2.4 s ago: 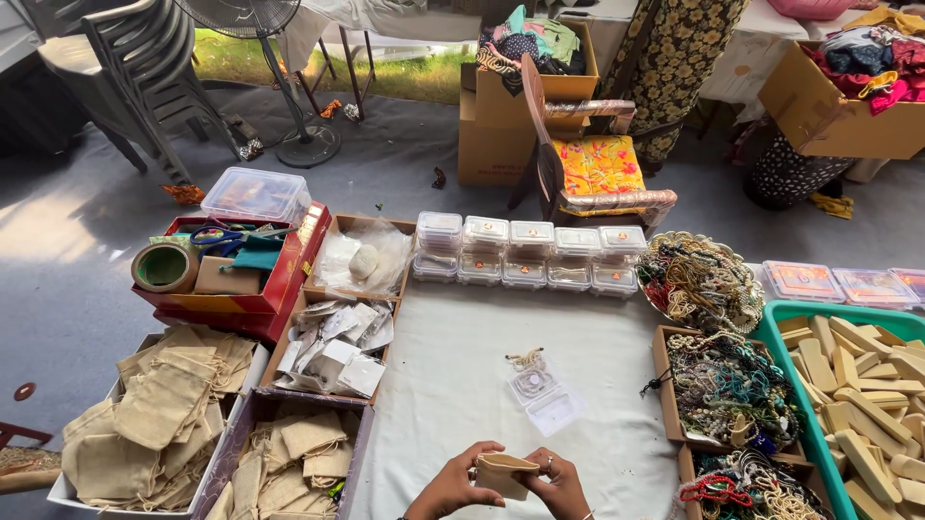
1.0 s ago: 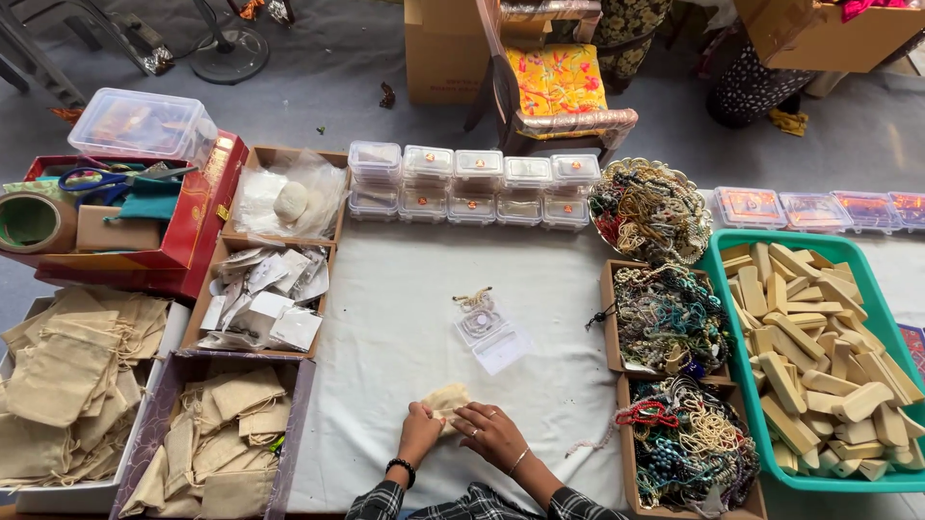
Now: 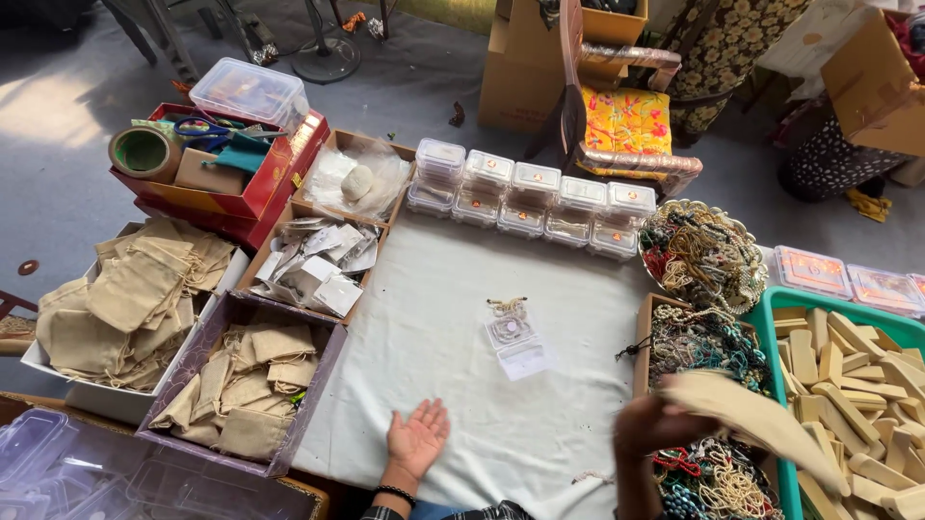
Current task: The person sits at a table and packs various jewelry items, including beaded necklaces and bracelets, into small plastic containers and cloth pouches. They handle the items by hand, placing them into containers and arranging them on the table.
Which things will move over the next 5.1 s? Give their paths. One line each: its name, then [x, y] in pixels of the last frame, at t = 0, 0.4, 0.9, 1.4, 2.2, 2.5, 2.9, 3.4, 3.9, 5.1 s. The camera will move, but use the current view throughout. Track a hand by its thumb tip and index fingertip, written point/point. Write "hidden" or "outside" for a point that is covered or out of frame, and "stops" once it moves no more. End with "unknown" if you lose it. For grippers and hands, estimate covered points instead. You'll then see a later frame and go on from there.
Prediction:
beige cloth pouch: [744, 416] [585, 367] [507, 434] [497, 409] [505, 423] [512, 403] [504, 393] [501, 425] [500, 434] [495, 433]
left hand: [394, 408]/[431, 397] [428, 404]/[459, 400] [511, 441]/[514, 427] [502, 411]/[499, 402] [501, 391]/[510, 388] [489, 389]/[491, 377] [499, 399]/[506, 394] [499, 432]/[475, 380] [487, 434]/[506, 405] [493, 413]/[501, 424]
right hand: [670, 378]/[704, 385] [607, 373]/[606, 355] [535, 416]/[529, 409] [529, 403]/[532, 394] [516, 402]/[520, 387] [526, 398]/[523, 385] [520, 395]/[518, 383] [520, 419]/[516, 409] [516, 415]/[525, 415] [508, 422]/[508, 408]

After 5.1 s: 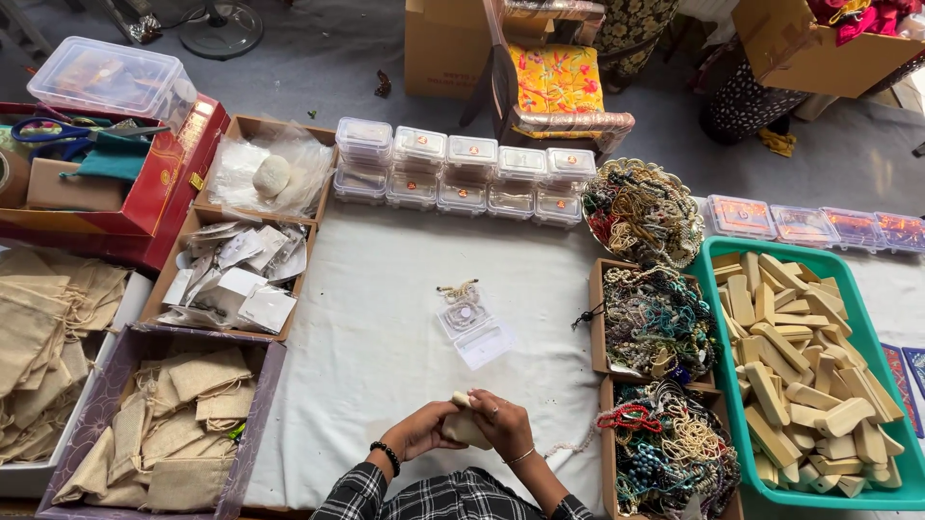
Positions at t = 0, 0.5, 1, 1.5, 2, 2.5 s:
beige cloth pouch: [464, 423] [473, 389] [477, 336] [482, 341] [476, 341] hidden
left hand: [460, 403]/[469, 412] [473, 378]/[478, 366] [476, 345]/[472, 335] [473, 362]/[474, 363] [477, 378]/[471, 372] [481, 389]/[481, 343]
right hand: [475, 410]/[474, 397] [486, 392]/[475, 381] [493, 336]/[488, 326] [503, 352]/[492, 356] [499, 370]/[490, 358] [506, 388]/[485, 360]

